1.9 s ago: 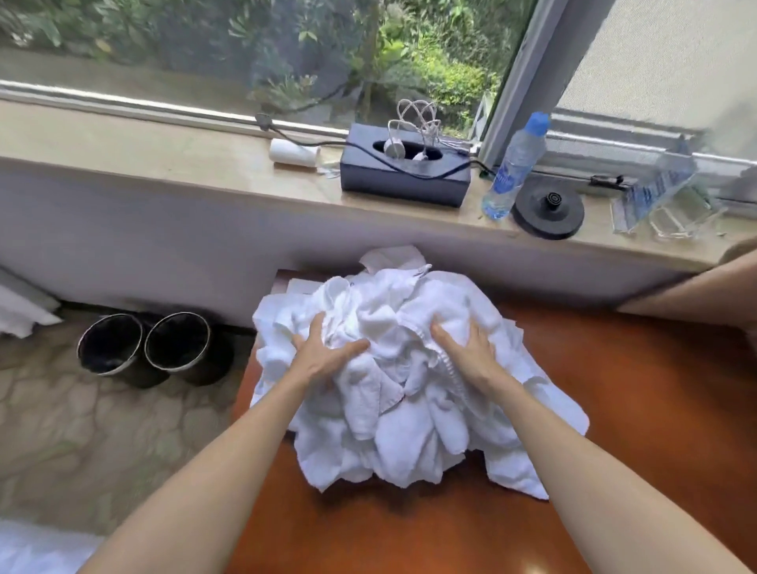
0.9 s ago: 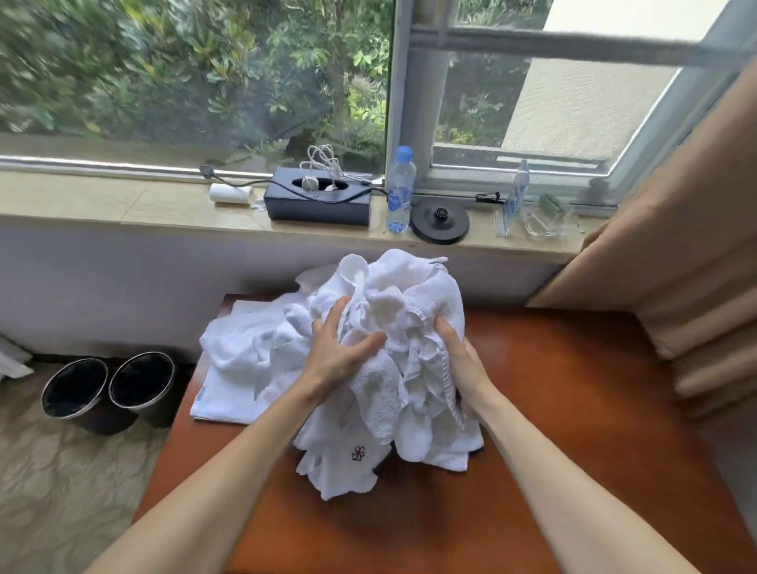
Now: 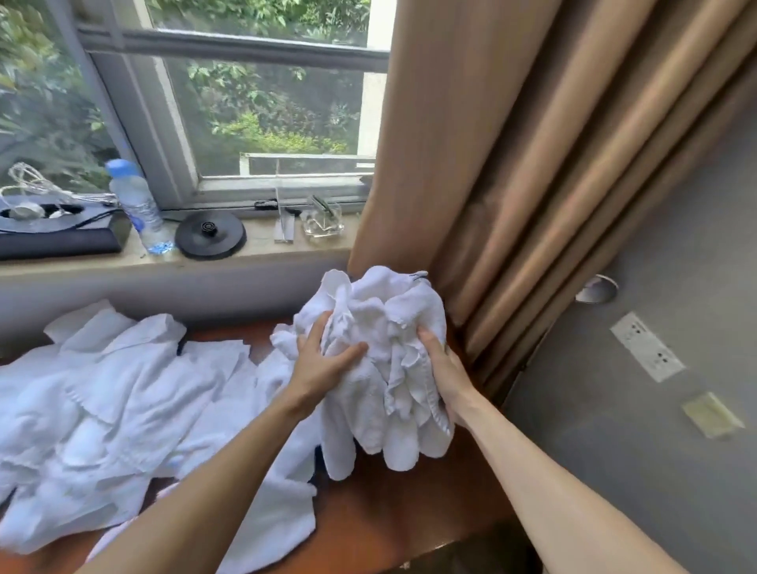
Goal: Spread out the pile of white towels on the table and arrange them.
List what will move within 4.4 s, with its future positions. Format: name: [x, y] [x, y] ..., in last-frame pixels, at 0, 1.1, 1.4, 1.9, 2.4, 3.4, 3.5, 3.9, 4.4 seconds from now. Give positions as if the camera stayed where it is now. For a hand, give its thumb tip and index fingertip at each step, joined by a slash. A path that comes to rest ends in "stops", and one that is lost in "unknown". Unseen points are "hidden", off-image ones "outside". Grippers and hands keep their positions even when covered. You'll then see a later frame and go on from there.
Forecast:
large bundle of white towels: [378, 361] [414, 367] [417, 367] [417, 357] stops
left hand: [368, 342]/[340, 308] [419, 361]/[382, 345] [418, 369]/[378, 354] [379, 409]/[333, 400] [206, 525]/[157, 515] [226, 493]/[151, 535] [237, 484]/[157, 525] [236, 468]/[211, 493] [234, 477]/[214, 476]
right hand: [415, 323]/[407, 333] [453, 334]/[441, 330] [463, 334]/[449, 328] [409, 354]/[389, 333] [260, 446]/[248, 412] [283, 435]/[277, 378] [279, 437]/[272, 388] [255, 458]/[262, 419] [237, 454]/[252, 432]

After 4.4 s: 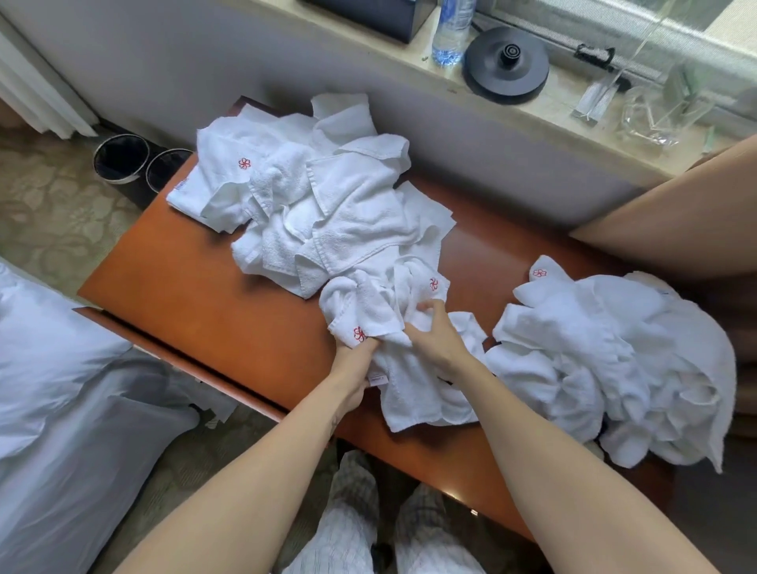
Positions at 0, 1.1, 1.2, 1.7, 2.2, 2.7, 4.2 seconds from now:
small bunch of white towels with red logos: [394, 331] [679, 254] [669, 281] [600, 330] [629, 313] [629, 313] hidden
crumpled bunch of white towels: [322, 211] [322, 211] [322, 211] [322, 211] [322, 211] [322, 211] [301, 203]
left hand: [387, 337]/[369, 320] outside outside [642, 372]/[619, 333] [471, 359]/[450, 318] [221, 331]/[218, 296] [257, 206]/[265, 176]
right hand: [398, 319]/[417, 308] outside outside outside/[753, 351] [562, 349]/[545, 304] [297, 324]/[307, 278] [302, 259]/[334, 201]

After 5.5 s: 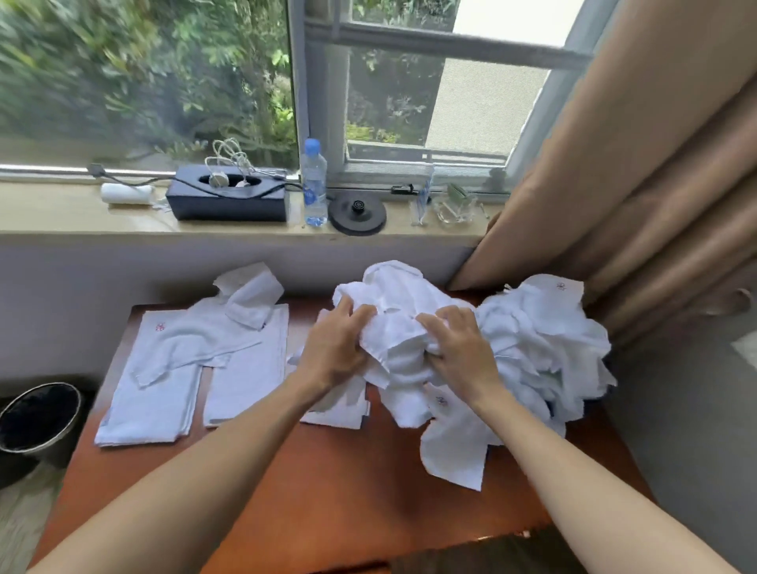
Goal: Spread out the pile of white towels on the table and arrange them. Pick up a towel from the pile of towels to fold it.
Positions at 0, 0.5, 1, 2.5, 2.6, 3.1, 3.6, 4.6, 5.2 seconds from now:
crumpled bunch of white towels: [396, 331] [560, 306] [559, 315] [527, 319] [527, 319] hidden hidden hidden hidden
loose white hand towel: [213, 325] [213, 325] [213, 325] [213, 325] [213, 325] [213, 325] [224, 314] [265, 313] [366, 351]
left hand: [374, 349]/[371, 315] [536, 308]/[541, 284] [543, 325]/[550, 297] [312, 432]/[301, 393] [278, 434]/[268, 395] [220, 412]/[215, 377] [176, 368]/[177, 344] [224, 312]/[223, 305] [358, 342]/[357, 339]
right hand: [433, 353]/[422, 325] [614, 328]/[603, 289] [595, 335]/[579, 302] [367, 396]/[348, 366] [335, 398]/[320, 368] [274, 373]/[262, 346] [220, 352]/[215, 323] [307, 320]/[312, 306] [406, 377]/[401, 349]

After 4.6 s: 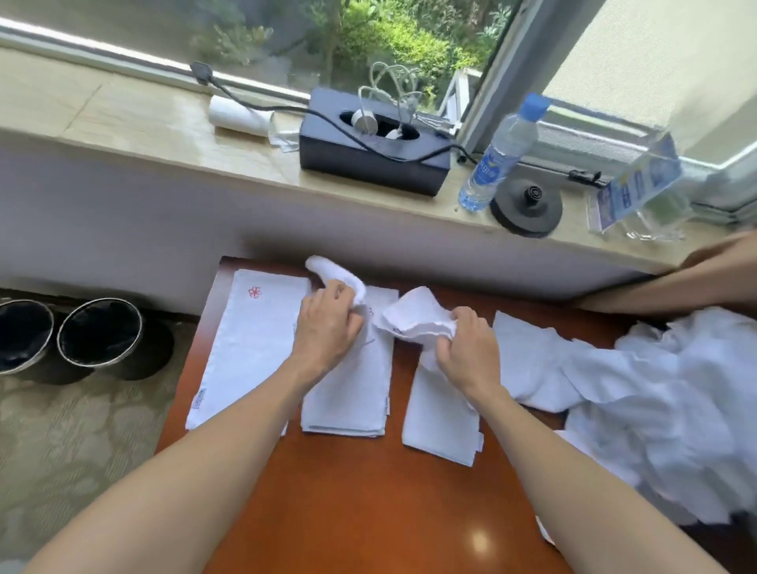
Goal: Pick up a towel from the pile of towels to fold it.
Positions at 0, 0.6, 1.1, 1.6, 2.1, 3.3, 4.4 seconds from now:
loose white hand towel: [384, 310] [480, 372] [518, 359] [685, 346] outside [750, 411] [749, 408]
rumpled white hand towel: [532, 361] [536, 360] [554, 365] [722, 362] outside hidden hidden
left hand: [351, 312]/[349, 300] [496, 376]/[492, 369] [525, 358]/[520, 363] [711, 356]/[708, 358] outside outside/[751, 407] [743, 435]/[721, 392]
right hand: [443, 338]/[451, 321] [526, 415]/[522, 378] [560, 383]/[557, 359] outside outside outside outside/[756, 377]

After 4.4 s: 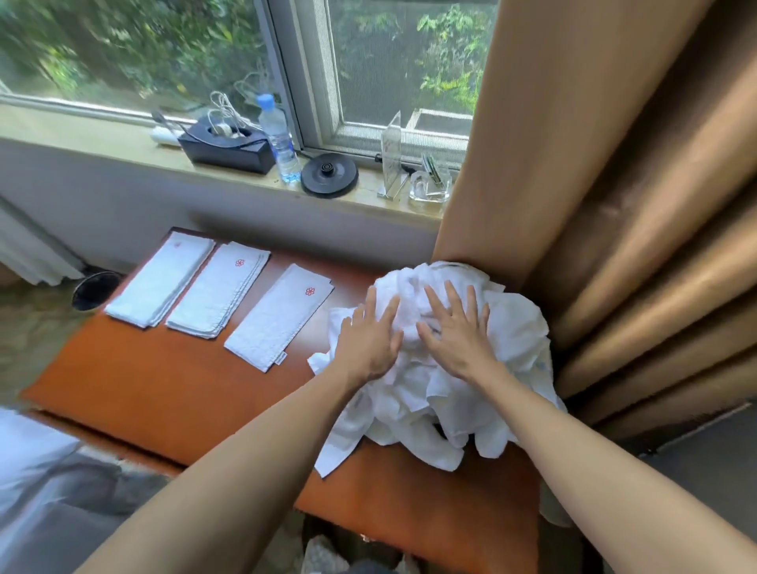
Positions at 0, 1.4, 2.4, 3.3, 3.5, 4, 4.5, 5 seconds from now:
folded white towel with red flower logo: [279, 317] [279, 317] [271, 293] [262, 284] [262, 284] [264, 288] [269, 293] [269, 293]
left hand: [399, 327]/[393, 294] [218, 319]/[227, 295] [242, 315]/[252, 289] [165, 279]/[178, 262] [166, 278]/[178, 261] [185, 305]/[204, 285] [198, 315]/[216, 296] [252, 313]/[268, 290]
right hand: [421, 321]/[429, 284] [248, 313]/[263, 291] [264, 315]/[276, 283] [190, 305]/[213, 266] [191, 303]/[214, 265] [230, 311]/[253, 286] [239, 321]/[258, 297] [284, 313]/[299, 288]

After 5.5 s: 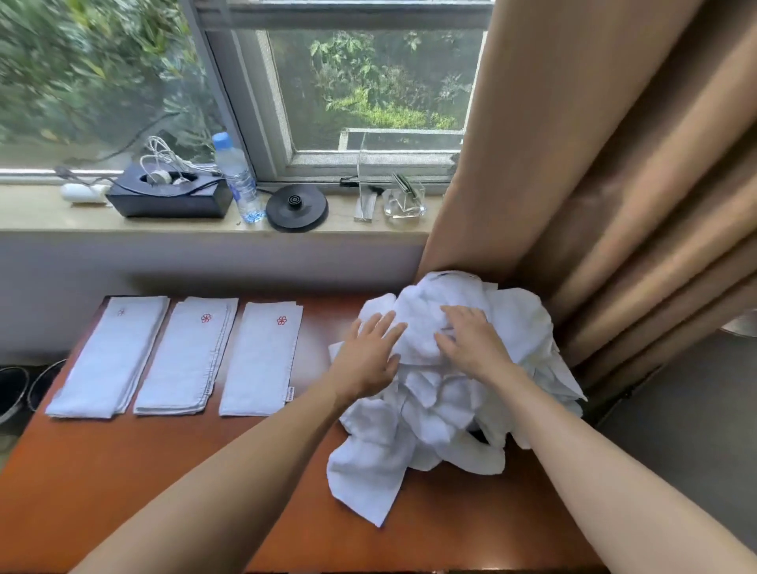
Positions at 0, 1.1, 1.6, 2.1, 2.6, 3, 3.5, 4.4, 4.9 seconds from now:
white hand towel with dark logo: [426, 325] [471, 329] [416, 341] [394, 344] [363, 352] [341, 372] [349, 380] [345, 363] [370, 377]
left hand: [395, 352]/[401, 318] [449, 319]/[450, 320] [403, 292]/[387, 295] [412, 312]/[402, 292] [366, 278]/[360, 296] [342, 280]/[349, 290] [356, 302]/[369, 317] [291, 326]/[288, 327] [385, 313]/[368, 292]
right hand: [438, 334]/[443, 312] [489, 298]/[487, 297] [441, 300]/[423, 304] [414, 288]/[392, 283] [387, 291]/[379, 271] [352, 299]/[346, 296] [359, 303]/[372, 298] [362, 284]/[373, 281] [370, 278]/[385, 273]

